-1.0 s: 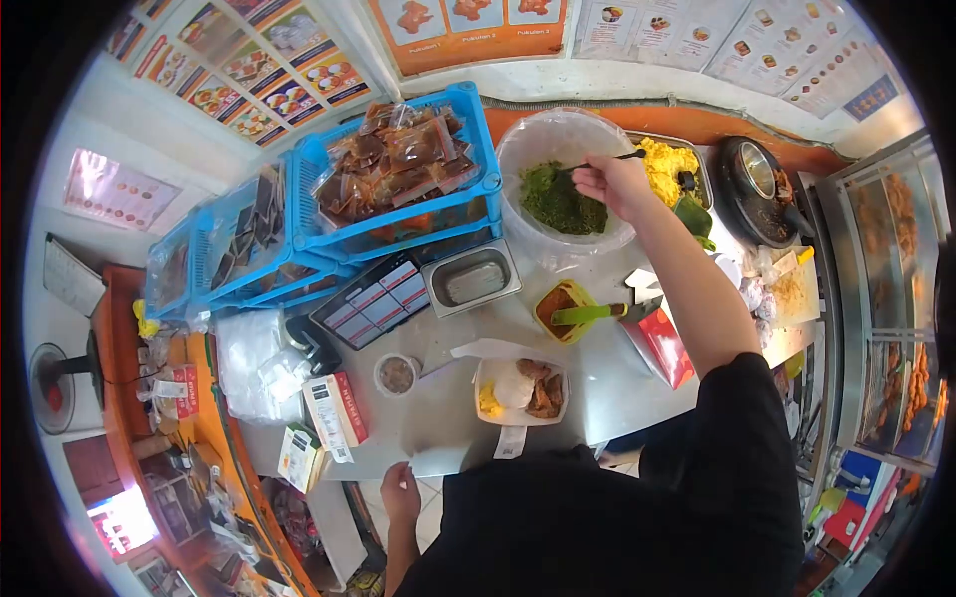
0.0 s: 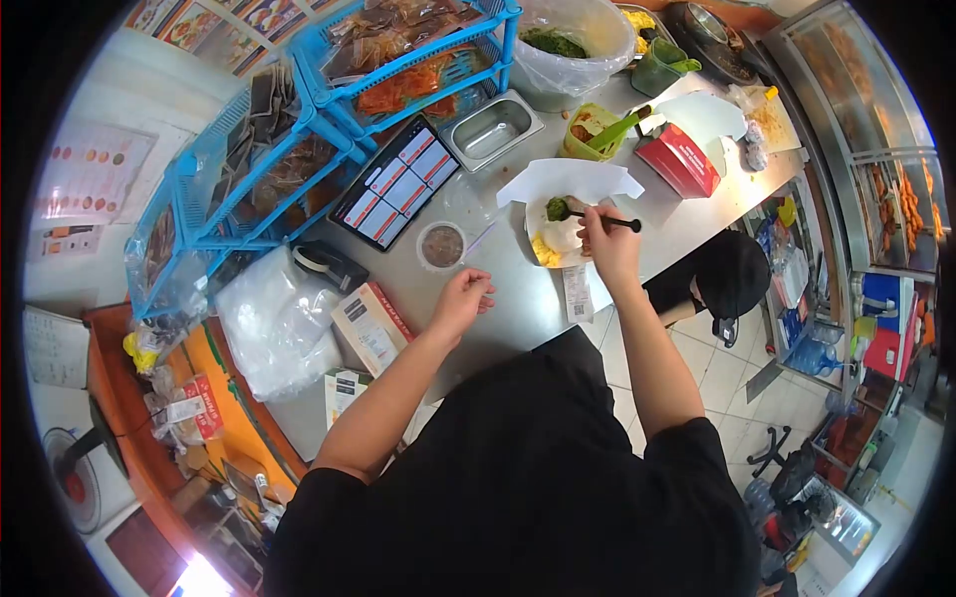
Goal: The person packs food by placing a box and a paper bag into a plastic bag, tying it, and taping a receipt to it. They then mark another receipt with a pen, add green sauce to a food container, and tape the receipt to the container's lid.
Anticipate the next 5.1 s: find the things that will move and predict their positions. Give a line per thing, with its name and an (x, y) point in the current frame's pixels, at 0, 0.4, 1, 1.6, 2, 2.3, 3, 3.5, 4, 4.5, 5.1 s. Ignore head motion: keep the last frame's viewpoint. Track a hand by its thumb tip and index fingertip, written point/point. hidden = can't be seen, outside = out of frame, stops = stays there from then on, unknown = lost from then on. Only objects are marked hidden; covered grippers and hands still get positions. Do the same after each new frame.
black long-handled spoon: (595, 218) (610, 211) (628, 130) hidden hidden hidden hidden hidden hidden hidden hidden
orange Mang Katsu food box: (568, 227) (568, 227) (569, 229) (570, 245) (557, 249) stops
left hand: (485, 276)/(489, 274) (480, 286)/(484, 283) (532, 252)/(515, 241) (499, 166)/(492, 154) (534, 267)/(520, 239) (535, 259)/(500, 235) (487, 254)/(496, 246) (499, 237)/(501, 248) (482, 228)/(484, 238) (490, 223)/(492, 229) (500, 247)/(492, 252)
right hand: (591, 205)/(587, 212) (617, 197)/(608, 201) (606, 133)/(601, 130) (559, 161)/(558, 157) (584, 241)/(594, 210) (583, 223)/(586, 206) (598, 215)/(584, 214) (581, 212)/(579, 221) stops

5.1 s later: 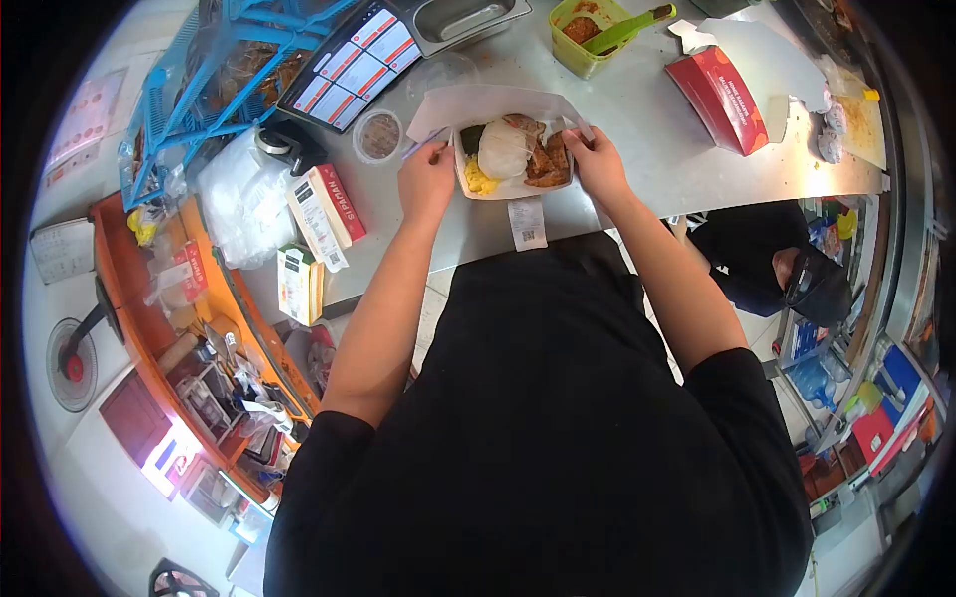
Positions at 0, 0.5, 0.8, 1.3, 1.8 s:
orange Mang Katsu food box: (512, 154) (511, 155) (494, 161) (511, 158) (510, 154)
left hand: (451, 143)/(446, 147) (455, 149)/(454, 153) (404, 157)/(389, 145) (494, 169)/(453, 135) (490, 149)/(454, 137)
right hand: (563, 128)/(563, 134) (584, 134)/(585, 128) (522, 50)/(529, 56) (546, 159)/(574, 126) (553, 134)/(570, 117)

